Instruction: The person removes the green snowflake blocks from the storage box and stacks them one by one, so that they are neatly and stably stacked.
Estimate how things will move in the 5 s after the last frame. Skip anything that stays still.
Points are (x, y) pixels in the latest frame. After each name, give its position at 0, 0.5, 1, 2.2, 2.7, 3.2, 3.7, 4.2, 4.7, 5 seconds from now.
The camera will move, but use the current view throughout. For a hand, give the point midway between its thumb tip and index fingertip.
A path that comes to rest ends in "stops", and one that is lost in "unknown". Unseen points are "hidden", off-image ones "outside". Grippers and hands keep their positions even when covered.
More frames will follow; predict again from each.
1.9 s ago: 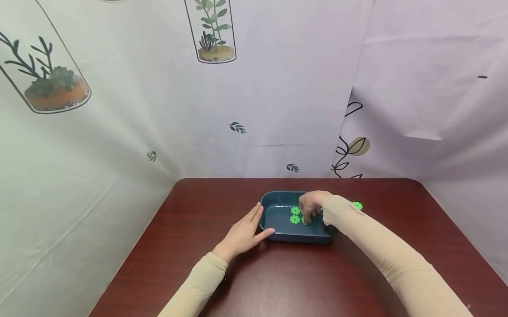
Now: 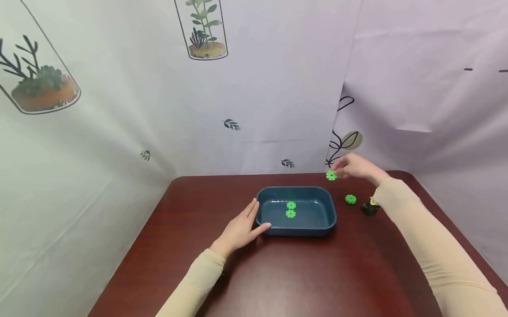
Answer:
green snowflake block: (331, 175) (349, 181) (353, 192) (350, 197) stops
right hand: (331, 174) (350, 179) (355, 190) (352, 199) (352, 201) (352, 201) (351, 202) (352, 200) (341, 182) (325, 176)

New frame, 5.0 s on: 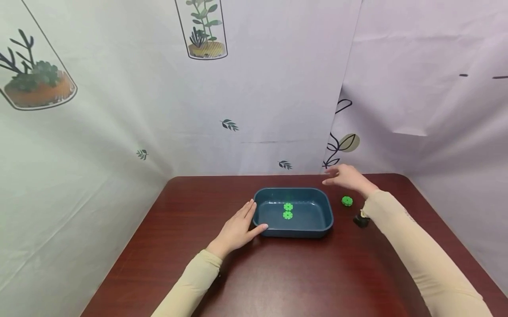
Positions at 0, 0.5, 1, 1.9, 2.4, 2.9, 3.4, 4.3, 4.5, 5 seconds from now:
green snowflake block: (287, 215) (287, 215) (287, 215) (287, 216) (287, 217) (288, 219) (285, 219) (299, 183) (308, 176) (329, 177)
right hand: (322, 178) (298, 185) (286, 199) (279, 215) (284, 218) (285, 220) (283, 219) (299, 183) (309, 176) (333, 176)

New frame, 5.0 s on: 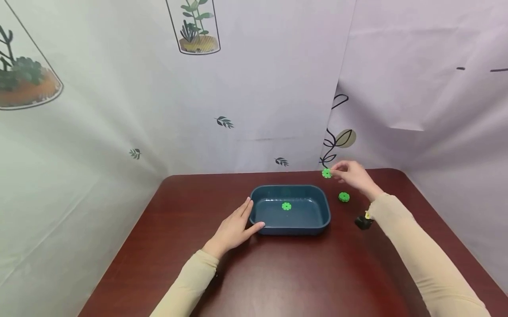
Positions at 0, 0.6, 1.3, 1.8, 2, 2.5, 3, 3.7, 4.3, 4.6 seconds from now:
green snowflake block: (326, 173) (345, 186) (344, 194) stops
right hand: (330, 173) (349, 186) (349, 194) (349, 195) (349, 194) (346, 198) (343, 198) stops

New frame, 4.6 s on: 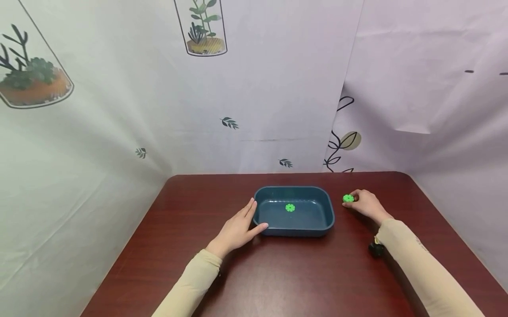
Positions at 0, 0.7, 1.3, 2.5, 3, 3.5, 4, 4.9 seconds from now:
green snowflake block: (291, 208) (291, 208) (291, 208) (291, 208) (290, 207) (291, 210) (289, 209) (280, 209)
right hand: (346, 202) (347, 195) (325, 173) (287, 206) (290, 211) (292, 214) (289, 213) (279, 208)

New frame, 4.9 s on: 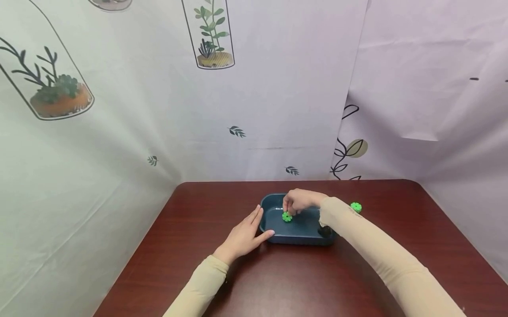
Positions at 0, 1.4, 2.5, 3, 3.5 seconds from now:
green snowflake block: (287, 217) (353, 183) (356, 204) stops
right hand: (286, 215) (354, 180) (359, 203) stops

